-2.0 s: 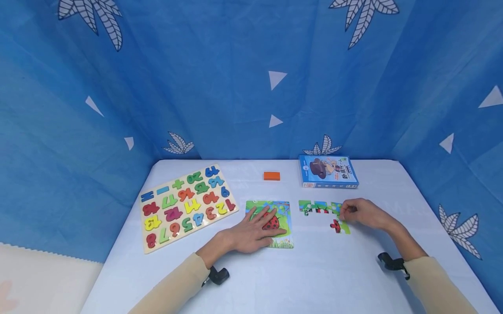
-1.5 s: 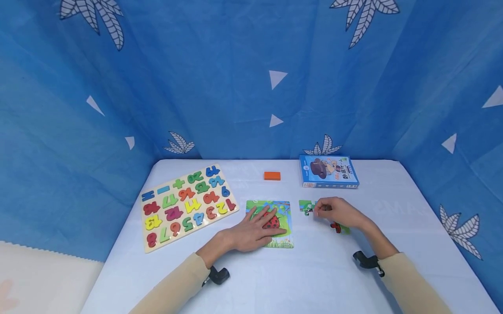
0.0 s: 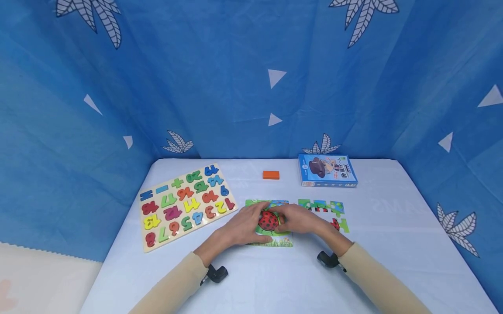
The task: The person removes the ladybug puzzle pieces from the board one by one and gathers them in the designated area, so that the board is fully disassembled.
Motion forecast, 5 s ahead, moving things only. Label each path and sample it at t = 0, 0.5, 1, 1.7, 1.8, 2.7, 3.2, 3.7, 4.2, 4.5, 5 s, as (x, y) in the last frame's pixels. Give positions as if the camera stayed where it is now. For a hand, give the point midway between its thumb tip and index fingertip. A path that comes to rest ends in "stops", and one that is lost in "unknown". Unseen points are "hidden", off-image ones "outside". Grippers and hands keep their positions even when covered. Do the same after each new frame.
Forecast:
red ladybug body puzzle piece: (268, 222) (268, 222) (268, 222) (268, 221) (267, 221) (267, 218) (269, 218) (308, 219) (320, 222) stops
right hand: (271, 222) (271, 222) (271, 223) (270, 224) (269, 224) (268, 215) (273, 211) (308, 213) (320, 217) stops

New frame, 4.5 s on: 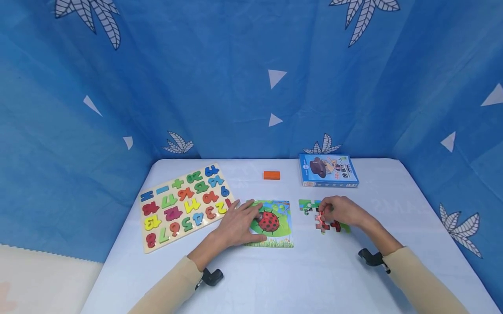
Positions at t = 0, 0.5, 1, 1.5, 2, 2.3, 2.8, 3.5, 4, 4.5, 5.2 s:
right hand: (322, 218) (324, 218) (323, 218) (323, 219) (306, 213) (279, 220) (259, 224) (259, 224) (259, 221) (259, 219) (262, 217)

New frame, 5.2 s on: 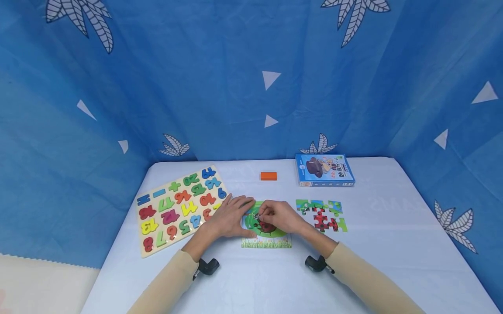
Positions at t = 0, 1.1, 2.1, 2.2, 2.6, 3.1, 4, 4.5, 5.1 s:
green ladybug head puzzle piece: (254, 219) (292, 215) (305, 221) stops
left hand: (255, 219) (256, 220) (256, 220) (256, 220) (255, 220) (255, 220) (256, 220) (264, 239) (265, 240)
right hand: (259, 218) (298, 213) (308, 220) (308, 220) (308, 219) (309, 220) (308, 218) (299, 219) (282, 233)

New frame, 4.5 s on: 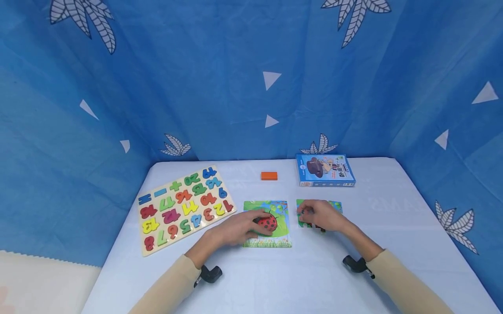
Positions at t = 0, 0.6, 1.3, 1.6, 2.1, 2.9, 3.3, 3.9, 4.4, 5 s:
leaf and grass corner puzzle piece: (283, 239) (283, 239) (283, 239) (283, 237) (282, 234) (318, 229) (339, 236) (342, 242) stops
right hand: (299, 219) (282, 232) (280, 231) (280, 231) (281, 230) (319, 223) (339, 229) (341, 237) (343, 237) (335, 230)

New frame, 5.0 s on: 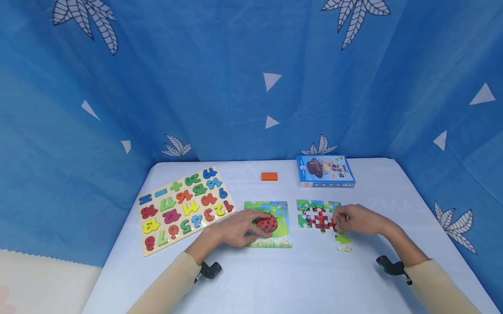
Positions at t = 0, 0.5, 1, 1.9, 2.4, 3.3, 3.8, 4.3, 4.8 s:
grass edge puzzle piece: (266, 242) (266, 242) (266, 242) (266, 242) (266, 240) (269, 235) (306, 234) (323, 240) (322, 242)
right hand: (335, 230) (292, 235) (271, 239) (269, 237) (269, 236) (273, 232) (309, 229) (326, 236) (325, 238)

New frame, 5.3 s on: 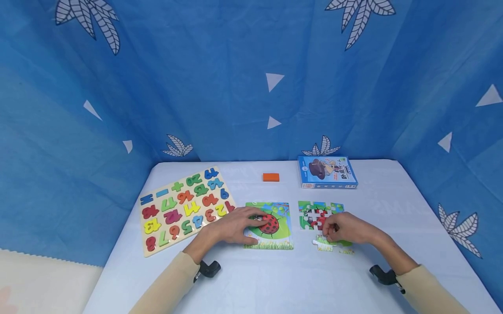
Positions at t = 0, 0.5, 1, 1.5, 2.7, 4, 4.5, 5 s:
pale grass corner puzzle piece: (251, 246) (251, 246) (251, 246) (251, 246) (268, 234) (306, 239) stops
right hand: (326, 241) (314, 234) (269, 239) (258, 240) (269, 229) (305, 233) stops

